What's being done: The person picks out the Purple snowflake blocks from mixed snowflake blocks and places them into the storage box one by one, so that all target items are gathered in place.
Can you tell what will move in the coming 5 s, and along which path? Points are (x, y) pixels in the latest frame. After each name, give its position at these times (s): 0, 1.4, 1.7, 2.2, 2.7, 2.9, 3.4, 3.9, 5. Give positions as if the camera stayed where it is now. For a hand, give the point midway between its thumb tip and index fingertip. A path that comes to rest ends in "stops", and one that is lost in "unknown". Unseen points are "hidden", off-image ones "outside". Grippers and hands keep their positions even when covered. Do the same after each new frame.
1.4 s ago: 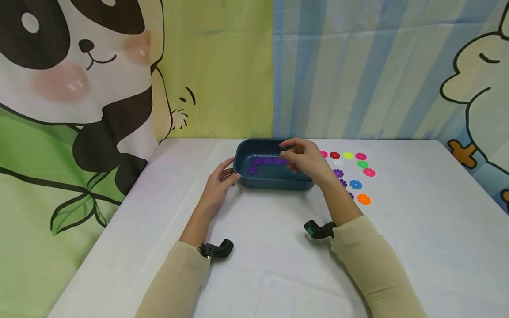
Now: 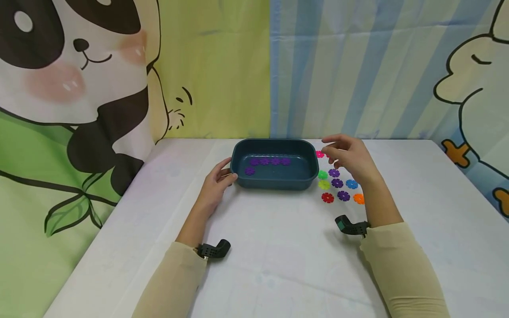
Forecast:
purple snowflake block: (334, 173) (334, 173) (334, 173) (334, 173) (334, 173) (334, 173) (334, 172) (335, 164) (340, 143)
right hand: (322, 144) (336, 165) (335, 170) (333, 173) (333, 173) (333, 172) (334, 171) (337, 164) (343, 139)

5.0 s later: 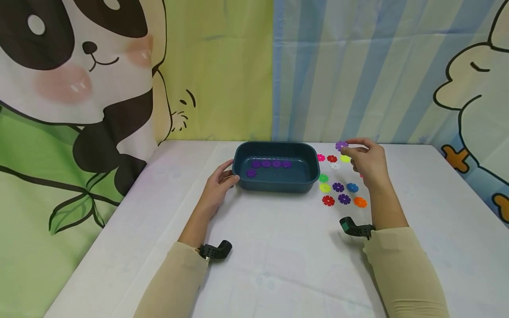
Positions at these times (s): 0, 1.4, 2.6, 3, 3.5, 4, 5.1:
purple snowflake block: (341, 146) (311, 141) (277, 149) (270, 156) (262, 166) (263, 172) (264, 173)
right hand: (344, 143) (313, 138) (277, 147) (269, 155) (262, 164) (263, 170) (267, 159)

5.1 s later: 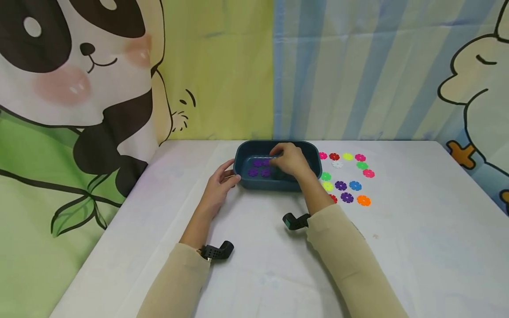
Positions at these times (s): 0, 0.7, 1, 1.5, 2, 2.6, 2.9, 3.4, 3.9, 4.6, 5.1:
right hand: (268, 158) (288, 147) (296, 143) (307, 146) (320, 152) (333, 165) (337, 174) (339, 185) stops

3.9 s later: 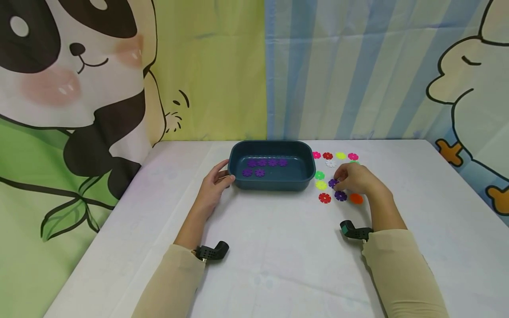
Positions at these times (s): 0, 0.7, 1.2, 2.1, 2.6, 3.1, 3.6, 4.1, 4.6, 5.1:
purple snowflake block: (333, 183) (334, 183) (334, 183) (335, 164) (336, 158) (332, 156) (317, 154) (307, 152) (294, 153) (282, 153)
right hand: (333, 185) (333, 183) (334, 182) (338, 162) (338, 156) (333, 154) (320, 153) (310, 152) (297, 151) (285, 152)

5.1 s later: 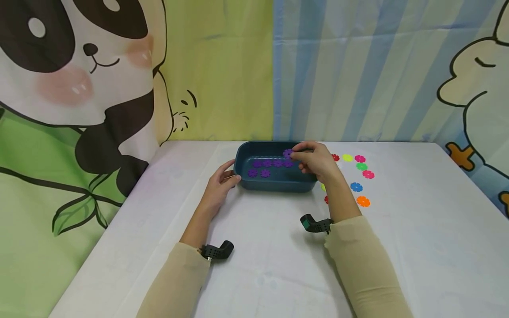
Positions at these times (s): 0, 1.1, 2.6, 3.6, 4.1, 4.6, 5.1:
purple snowflake block: (288, 154) (278, 172) stops
right hand: (291, 153) (279, 170) (281, 157) (301, 154) (314, 157) (331, 165) (340, 181)

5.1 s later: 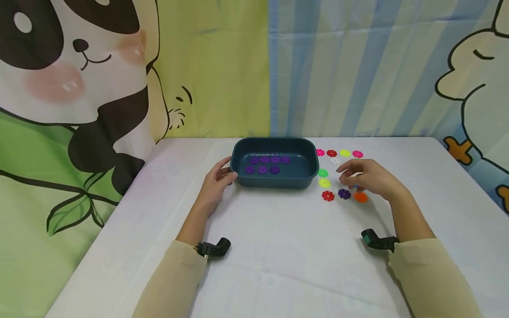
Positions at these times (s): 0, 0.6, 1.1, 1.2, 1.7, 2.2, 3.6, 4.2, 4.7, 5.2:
purple snowflake block: (344, 193) (344, 193) (343, 193) (343, 193) (344, 193) (344, 194) (345, 160) (330, 155) (315, 151) (299, 151)
right hand: (337, 177) (343, 191) (343, 196) (343, 196) (345, 193) (345, 192) (347, 158) (333, 153) (318, 149) (302, 149)

